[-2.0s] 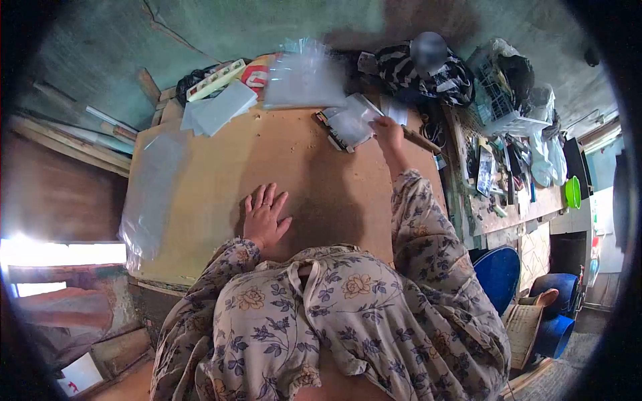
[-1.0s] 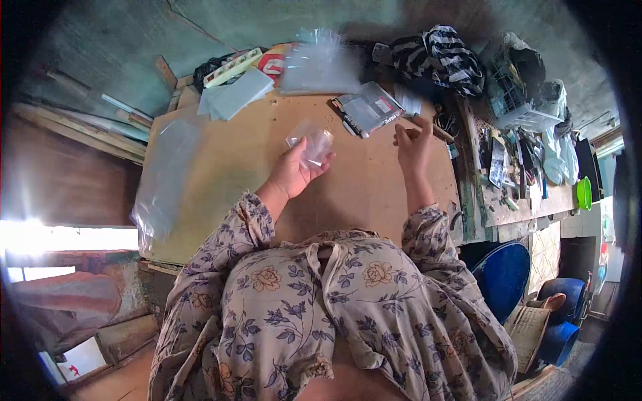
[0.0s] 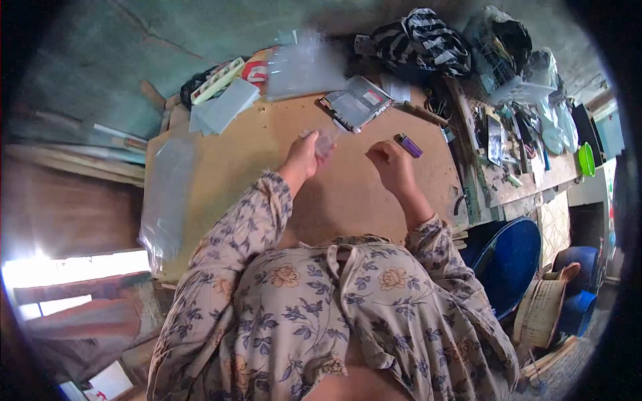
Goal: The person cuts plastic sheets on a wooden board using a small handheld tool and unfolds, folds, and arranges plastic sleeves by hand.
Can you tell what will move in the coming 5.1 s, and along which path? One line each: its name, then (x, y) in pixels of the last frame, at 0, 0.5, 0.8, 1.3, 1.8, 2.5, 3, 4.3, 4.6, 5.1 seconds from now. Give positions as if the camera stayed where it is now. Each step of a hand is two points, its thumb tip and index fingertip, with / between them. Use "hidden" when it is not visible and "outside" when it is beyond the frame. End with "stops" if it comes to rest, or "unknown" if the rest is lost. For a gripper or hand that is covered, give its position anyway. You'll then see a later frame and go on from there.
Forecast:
small stack of clear plastic pieces: (321, 141) (333, 103) (320, 119) stops
small clear plastic piece: (353, 155) (373, 146) (354, 163) (405, 180) (378, 179) (377, 172) (377, 175) hidden hidden hidden
small thin dark hand tool: (458, 204) (458, 204) (458, 204) (458, 204) (458, 204) (458, 204) (458, 204) (460, 198) (381, 182) (367, 181)
left hand: (315, 129)/(321, 130) (360, 103)/(351, 94) (339, 156)/(344, 155) (329, 188)/(325, 169) (343, 191)/(347, 173) (351, 187)/(354, 168) (352, 186)/(354, 167) unknown
right hand: (368, 155)/(371, 154) (386, 162)/(387, 161) (375, 170)/(371, 165) (408, 190)/(409, 181) (380, 204)/(367, 187) (392, 198)/(381, 181) (391, 198)/(381, 181) (459, 201)/(463, 204) (389, 188)/(390, 185) (373, 185)/(374, 183)

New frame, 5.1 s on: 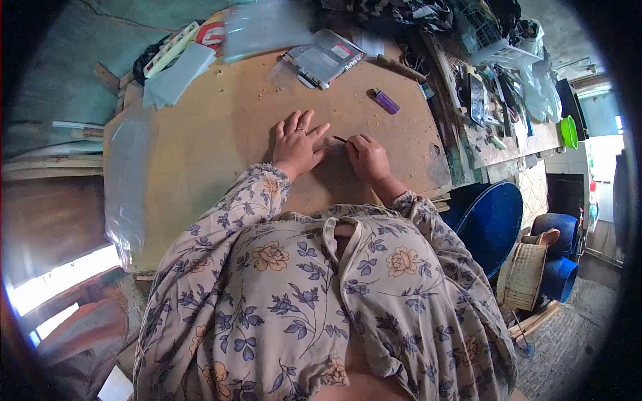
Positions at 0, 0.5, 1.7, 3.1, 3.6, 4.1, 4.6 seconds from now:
small thin dark hand tool: (343, 140) (344, 139) (421, 131) (310, 150) (341, 152) (350, 155) (355, 157)
long clear plastic sleeve: (332, 147) (332, 147) (338, 147) (255, 175) (286, 166) stops
right hand: (349, 145)/(350, 143) (350, 145)/(351, 143) (421, 137)/(418, 139) (326, 154)/(329, 151) (343, 159)/(347, 156) (353, 162)/(355, 159) (359, 165)/(359, 163)

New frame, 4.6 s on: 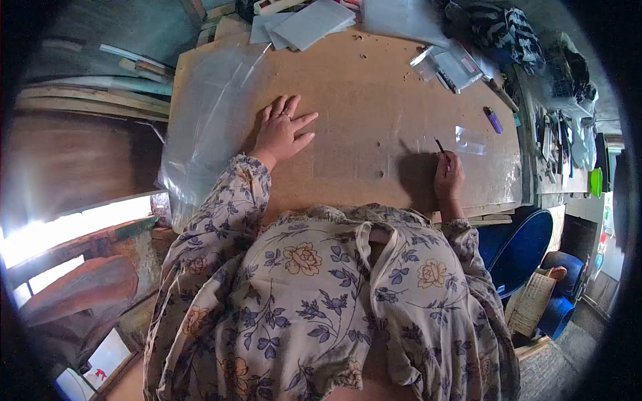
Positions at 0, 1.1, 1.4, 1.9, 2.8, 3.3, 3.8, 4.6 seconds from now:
small thin dark hand tool: (440, 147) (333, 125) (328, 124) (328, 123) (327, 122) (386, 115) (496, 167) (513, 180)
long clear plastic sleeve: (391, 140) (391, 140) (391, 140) (391, 140) (391, 140) (391, 140) (391, 140) (411, 133)
left hand: (310, 134)/(315, 115) (304, 136)/(314, 115) (302, 134)/(311, 113) (302, 134)/(312, 114) (299, 134)/(311, 113) (301, 134)/(310, 114) (311, 140)/(316, 117) (346, 140)/(344, 137)
right hand: (443, 156)/(443, 154) (342, 127)/(345, 126) (335, 127)/(338, 126) (337, 126)/(339, 126) (335, 126)/(336, 124) (391, 124)/(393, 122) (494, 171)/(489, 171) (507, 173)/(514, 178)

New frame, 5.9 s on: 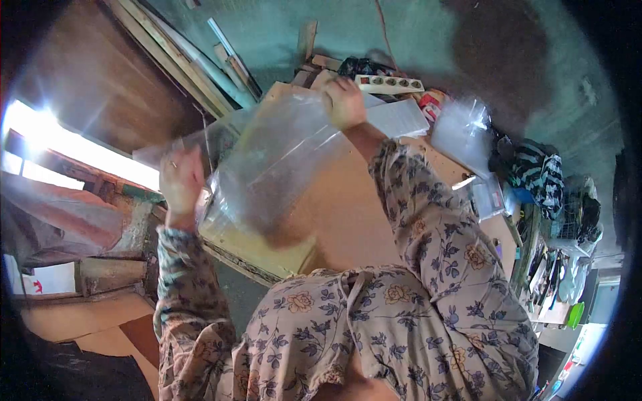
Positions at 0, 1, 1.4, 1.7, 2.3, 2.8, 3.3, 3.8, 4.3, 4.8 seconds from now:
stack of long clear plastic sleeves: (273, 165) (273, 165) (273, 165) (273, 165) (273, 165) (273, 165) (273, 165) (286, 162) (293, 156) (289, 159)
left hand: (197, 155)/(195, 153) (314, 240)/(313, 227) (385, 254)/(391, 240) (386, 255)/(391, 235) (393, 242)/(394, 218) (391, 239)/(392, 215) (314, 162)/(304, 141) (265, 151)/(257, 138) (274, 142)/(257, 136) (267, 152)/(258, 138)
right hand: (327, 92)/(327, 89) (446, 196)/(459, 178) (456, 211)/(461, 192) (457, 208)/(461, 194) (421, 168)/(422, 149) (399, 139)/(394, 121) (374, 208)/(384, 185) (313, 191)/(318, 166) (318, 165)/(322, 162) (312, 174)/(312, 167)

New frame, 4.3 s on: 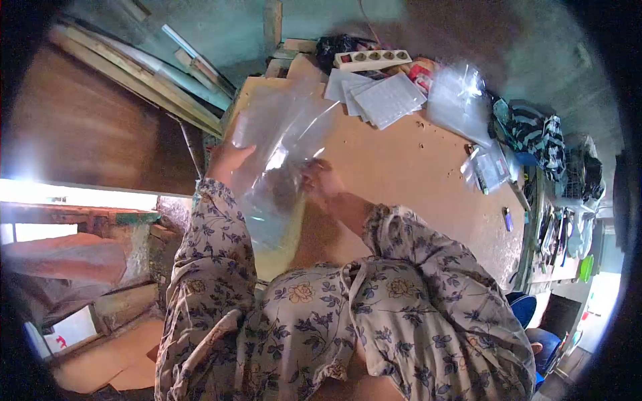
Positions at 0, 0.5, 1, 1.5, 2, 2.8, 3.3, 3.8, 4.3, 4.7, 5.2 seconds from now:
stack of long clear plastic sleeves: (278, 158) (274, 163) (276, 178) (291, 197) (357, 162) (487, 191) (492, 203) (498, 204) (493, 194) (470, 196) (425, 222)
left hand: (253, 146)/(232, 142) (247, 157)/(234, 144) (249, 175)/(251, 174) (272, 182)/(272, 165) (333, 151)/(330, 148) (461, 170)/(459, 153) (483, 162)/(475, 152) (489, 150)/(477, 130) (476, 136)/(470, 102) (417, 237)/(433, 203) (396, 244)/(392, 218)
right hand: (308, 164)/(311, 158) (303, 174)/(302, 166) (313, 175)/(326, 159) (323, 189)/(329, 177) (409, 164)/(406, 157) (526, 195)/(518, 178) (534, 187)/(531, 171) (547, 173)/(550, 156) (531, 169)/(534, 151) (485, 239)/(488, 233) (451, 248)/(458, 234)

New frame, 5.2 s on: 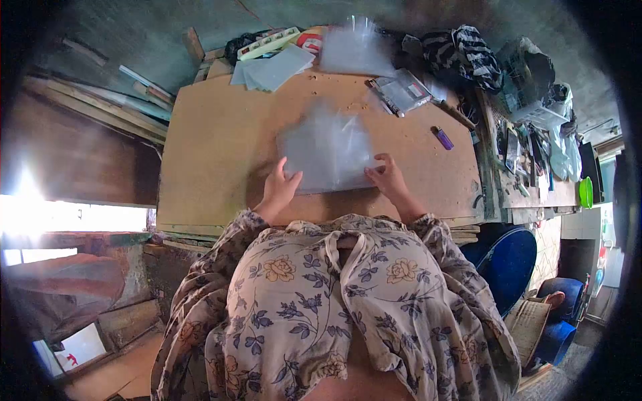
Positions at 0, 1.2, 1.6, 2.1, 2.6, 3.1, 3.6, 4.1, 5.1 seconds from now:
stack of long clear plastic sleeves: (326, 152) (311, 144) (310, 152) (321, 169) (316, 168) (316, 170) (315, 162) (310, 155) (311, 146)
left hand: (298, 177)/(289, 155) (287, 175)/(278, 162) (284, 182)/(284, 170) (293, 209)/(291, 205) (286, 208)/(290, 204) (289, 210)/(292, 204) (287, 206)/(289, 203) (285, 188)/(287, 177) (287, 166)/(272, 150)
right hand: (367, 173)/(373, 159) (338, 173)/(331, 162) (351, 203)/(340, 190) (366, 190)/(357, 182) (313, 123)/(327, 121) (315, 124)/(318, 116) (376, 192)/(362, 182) (351, 181)/(350, 177) (316, 183)/(303, 166)

